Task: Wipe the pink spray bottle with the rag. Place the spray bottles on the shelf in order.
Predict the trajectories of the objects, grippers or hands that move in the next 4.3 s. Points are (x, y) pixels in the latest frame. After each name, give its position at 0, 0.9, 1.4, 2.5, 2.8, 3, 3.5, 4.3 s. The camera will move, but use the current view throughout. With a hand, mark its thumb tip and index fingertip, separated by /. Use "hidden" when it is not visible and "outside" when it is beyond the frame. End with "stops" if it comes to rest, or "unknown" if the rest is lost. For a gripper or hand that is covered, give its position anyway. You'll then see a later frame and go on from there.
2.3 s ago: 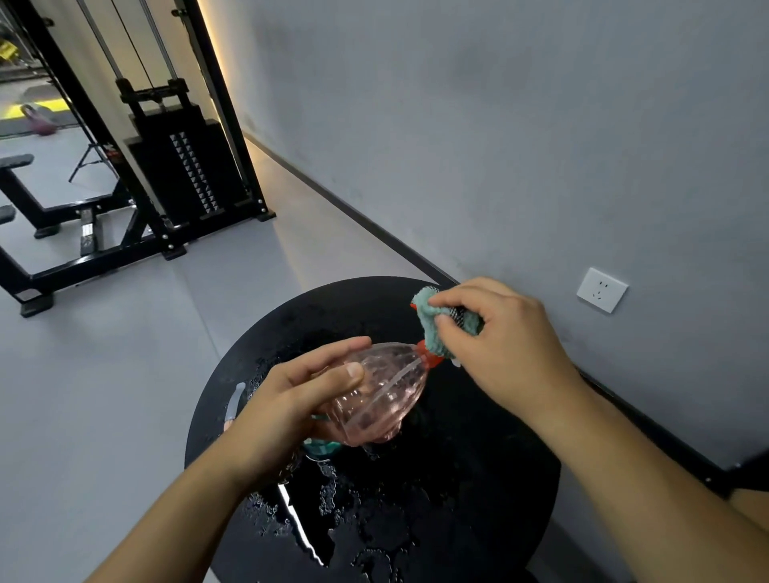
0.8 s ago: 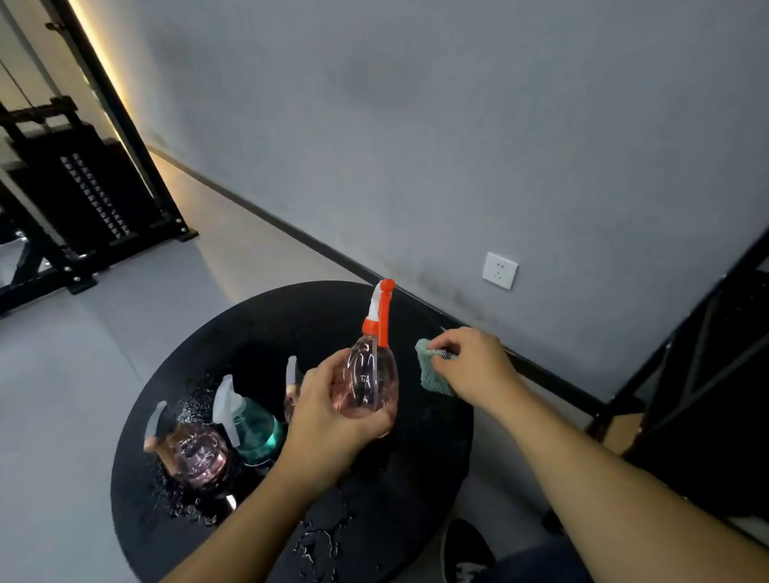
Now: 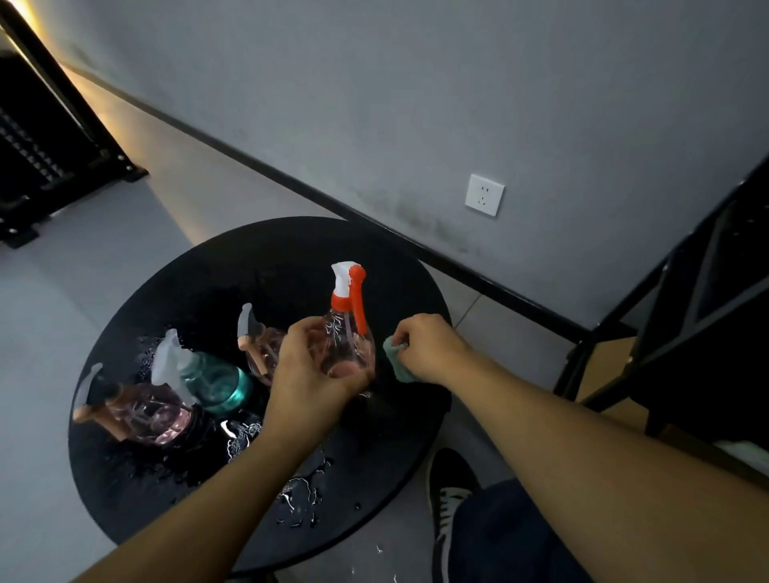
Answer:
pink spray bottle with red trigger: (346, 341) (313, 313) (248, 330) (304, 344) (403, 383) (644, 490) hidden outside
green rag: (398, 359) (415, 381) stops
left hand: (372, 376)/(331, 323) (348, 351)/(295, 279) (286, 369)/(228, 286) (302, 399)/(236, 270) (289, 380)/(220, 242) (380, 399)/(287, 211) unknown
right hand: (404, 353)/(394, 340) (369, 288)/(370, 276) (267, 264)/(276, 236) (277, 278)/(288, 254) (362, 278)/(376, 245) (550, 309)/(548, 246) unknown

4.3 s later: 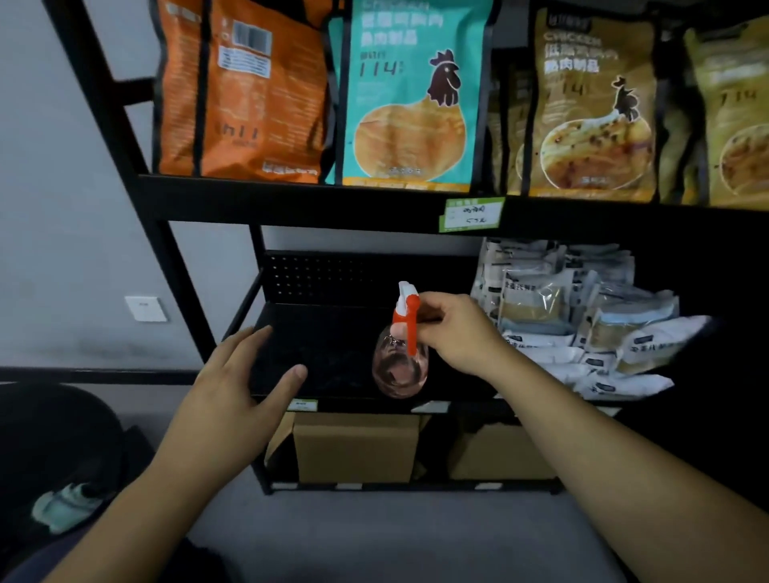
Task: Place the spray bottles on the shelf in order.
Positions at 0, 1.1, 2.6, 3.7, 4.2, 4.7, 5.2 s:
pink spray bottle with red trigger: (401, 356) (440, 345) (418, 360) stops
left hand: (299, 366)/(267, 320) (353, 351)/(328, 314) (171, 369)/(119, 290) outside outside outside outside
right hand: (392, 331)/(395, 315) (438, 333)/(439, 321) (338, 337)/(334, 276) outside outside outside outside

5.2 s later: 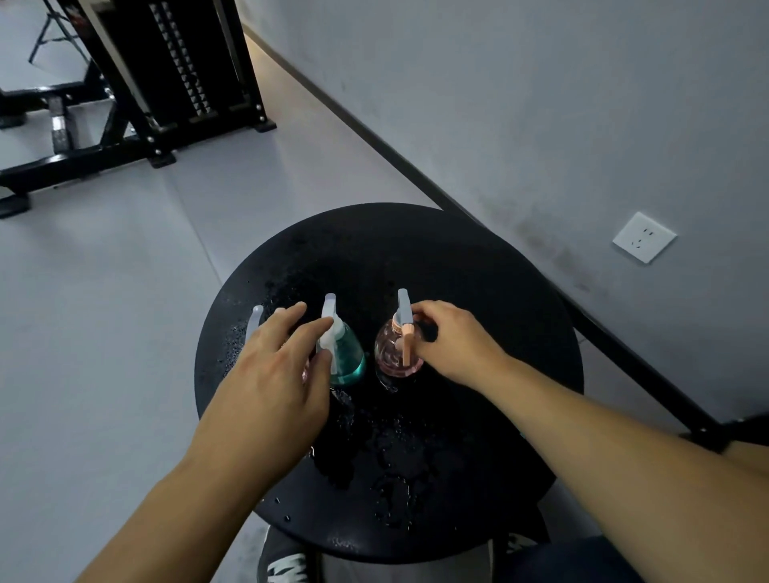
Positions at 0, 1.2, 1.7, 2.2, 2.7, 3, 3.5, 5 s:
pink spray bottle with peach trigger: (399, 345) (540, 346) outside hidden hidden hidden outside hidden
left hand: (324, 357)/(326, 324) (384, 394)/(358, 306) outside unknown
right hand: (402, 339)/(405, 310) (552, 332)/(542, 301) outside unknown

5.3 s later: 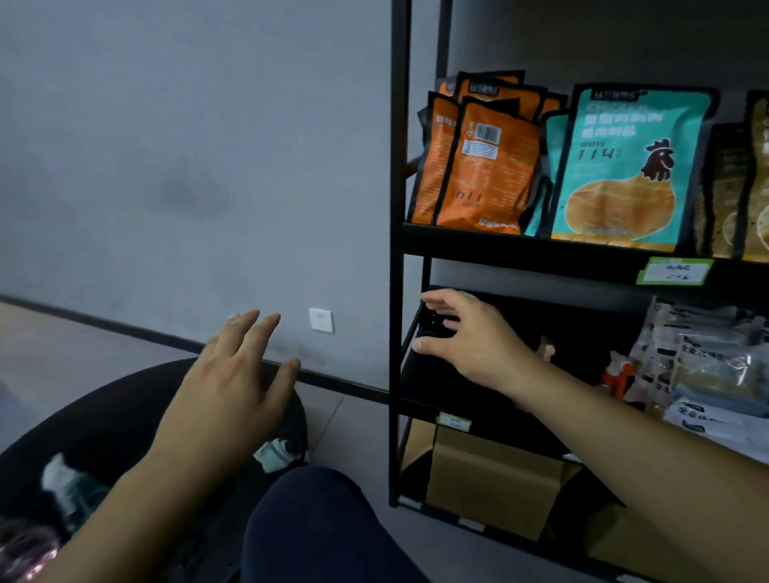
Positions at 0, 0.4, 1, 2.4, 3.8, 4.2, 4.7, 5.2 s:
teal spray bottle with white trigger: (75, 495) (75, 495) (75, 495) (68, 505) (170, 413) (269, 384) (425, 375) (490, 374)
left hand: (296, 365)/(273, 314) (140, 411)/(113, 364) outside outside (16, 448)/outside (156, 388)/(139, 352) (347, 352)/(333, 311) (422, 360)/(410, 325)
right hand: (413, 345)/(421, 292) (264, 374)/(274, 321) (105, 447)/(117, 394) (61, 488)/(44, 456) (170, 385)/(145, 357) (278, 354)/(255, 324) (435, 348)/(422, 312) (492, 347)/(489, 316)

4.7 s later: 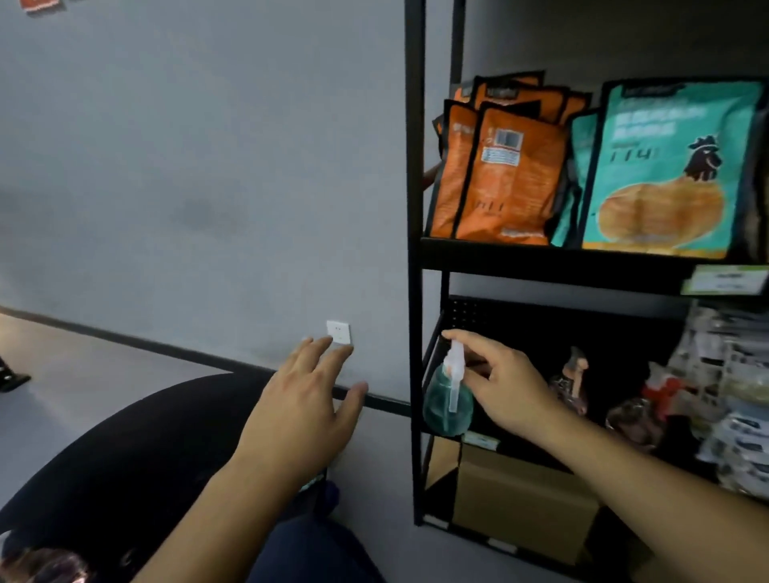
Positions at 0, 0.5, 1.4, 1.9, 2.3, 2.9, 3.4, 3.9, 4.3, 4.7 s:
teal spray bottle with white trigger: (448, 399) (518, 392) (512, 386) stops
pink spray bottle with peach trigger: (46, 566) (46, 566) (46, 566) (46, 566) (46, 566) (46, 566) (46, 566) (46, 566) (25, 571) (40, 570)
left hand: (364, 379)/(348, 335) (443, 383)/(429, 344) (444, 373)/(433, 341) (418, 362)/(403, 321) (325, 381)/(305, 334) (97, 455)/(78, 408) outside outside (4, 569)/(1, 529) (34, 554)/(29, 520)
right hand: (457, 368)/(442, 331) (517, 364)/(513, 331) (523, 359)/(522, 330) (518, 356)/(509, 325) (424, 348)/(414, 308) (234, 393)/(222, 347) (95, 479)/(79, 432) (89, 491)/(75, 455) (109, 478)/(94, 450) (123, 470)/(109, 443)

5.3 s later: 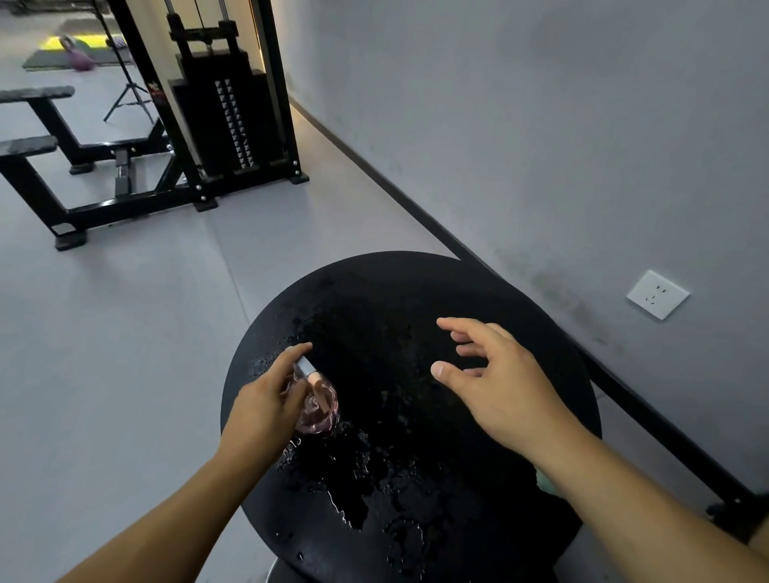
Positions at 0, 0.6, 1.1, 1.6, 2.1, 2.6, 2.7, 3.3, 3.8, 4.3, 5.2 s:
pink spray bottle with peach trigger: (314, 402) (314, 367) (452, 396) outside hidden outside outside outside outside outside outside
left hand: (306, 377)/(310, 342) (302, 320)/(295, 285) (422, 296)/(427, 231) outside unknown
right hand: (440, 365)/(437, 318) (486, 374)/(495, 318) outside unknown

